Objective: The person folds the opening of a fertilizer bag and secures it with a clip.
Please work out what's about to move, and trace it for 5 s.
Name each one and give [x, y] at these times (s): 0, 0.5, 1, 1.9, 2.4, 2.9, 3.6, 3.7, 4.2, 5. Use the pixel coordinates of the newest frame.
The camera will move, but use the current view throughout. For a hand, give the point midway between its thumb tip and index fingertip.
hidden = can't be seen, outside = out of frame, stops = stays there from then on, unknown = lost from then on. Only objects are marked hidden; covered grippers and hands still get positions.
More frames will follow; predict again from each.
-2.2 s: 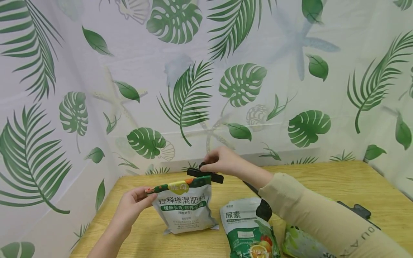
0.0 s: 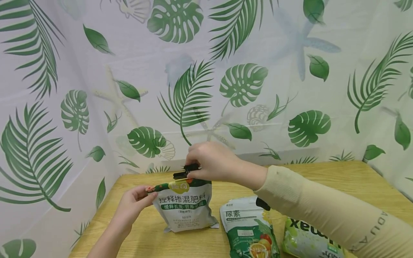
black bag clip: [190, 171] [186, 175] [181, 177] [178, 179] [175, 179] [175, 179] [176, 180] [176, 180] [177, 182] [178, 184]
right hand: [196, 170] [194, 173] [190, 177] [187, 179] [186, 178] [185, 176] [187, 176] [187, 175] [184, 176] [184, 177]

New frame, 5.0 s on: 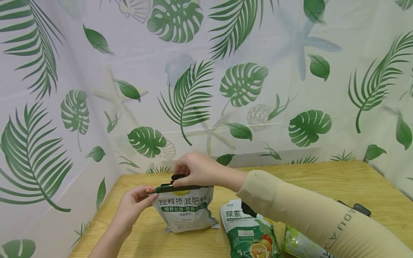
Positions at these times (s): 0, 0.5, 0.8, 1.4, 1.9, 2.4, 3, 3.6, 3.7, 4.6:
black bag clip: [178, 184] [178, 183] [178, 183] [179, 182] [179, 181] [179, 179] [180, 178] [180, 176] stops
left hand: [169, 187] [169, 187] [169, 187] [169, 187] [170, 187] [171, 189] [173, 193] stops
right hand: [184, 178] [185, 177] [189, 178] [196, 180] [203, 180] [206, 179] stops

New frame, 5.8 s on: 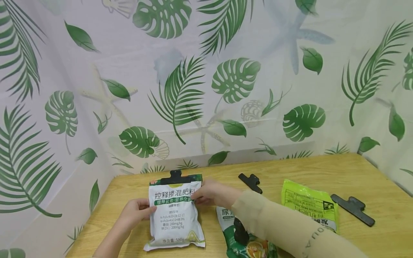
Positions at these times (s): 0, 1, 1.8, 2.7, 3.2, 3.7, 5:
black bag clip: [176, 178] [179, 183] [179, 186] stops
left hand: [167, 200] [168, 201] [168, 202] [166, 204] [164, 203] [160, 201] [176, 192]
right hand: [200, 191] [199, 196] [199, 199] [198, 199] [198, 199] [204, 197] [219, 192]

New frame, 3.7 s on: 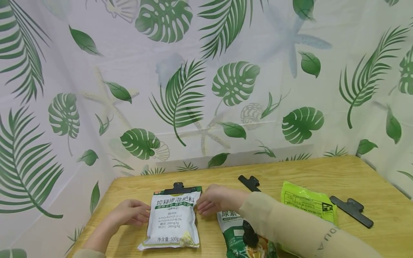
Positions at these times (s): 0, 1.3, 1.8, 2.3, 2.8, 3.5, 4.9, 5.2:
left hand: [160, 202] [177, 193] [185, 193] [194, 192] [203, 192] [213, 197] [219, 205] [220, 207]
right hand: [204, 198] [219, 193] [225, 194] [234, 198] [242, 196] [254, 199] [268, 203] [267, 203]

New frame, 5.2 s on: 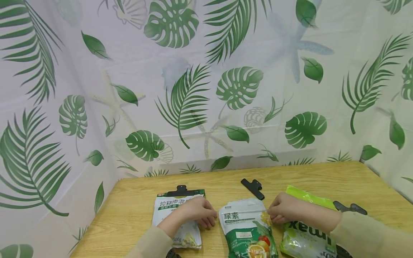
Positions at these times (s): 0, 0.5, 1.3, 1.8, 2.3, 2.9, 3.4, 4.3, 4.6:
green and white urea bag with fruit pictures: [246, 232] [246, 232] [246, 232] [246, 232] [246, 232] [246, 231] [246, 229] [245, 226] [244, 224]
left hand: [223, 209] [224, 210] [225, 210] [225, 209] [226, 208] [227, 207] [226, 203] [225, 198] [224, 197]
right hand: [270, 206] [268, 207] [268, 206] [268, 205] [268, 205] [268, 205] [269, 202] [266, 199] [264, 198]

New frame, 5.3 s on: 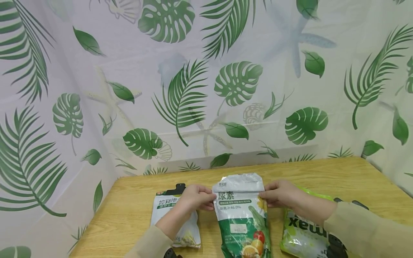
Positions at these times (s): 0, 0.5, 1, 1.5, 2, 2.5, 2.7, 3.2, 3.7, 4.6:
green and white urea bag with fruit pictures: [241, 219] [239, 214] [237, 210] [236, 205] [235, 200] [234, 196] stops
left hand: [222, 190] [218, 186] [216, 184] [215, 180] [214, 178] [214, 175] [214, 175] [213, 177] [212, 178] [212, 173]
right hand: [261, 191] [259, 186] [257, 183] [257, 179] [257, 176] [257, 173] [257, 173] [256, 174] [256, 175] [255, 169]

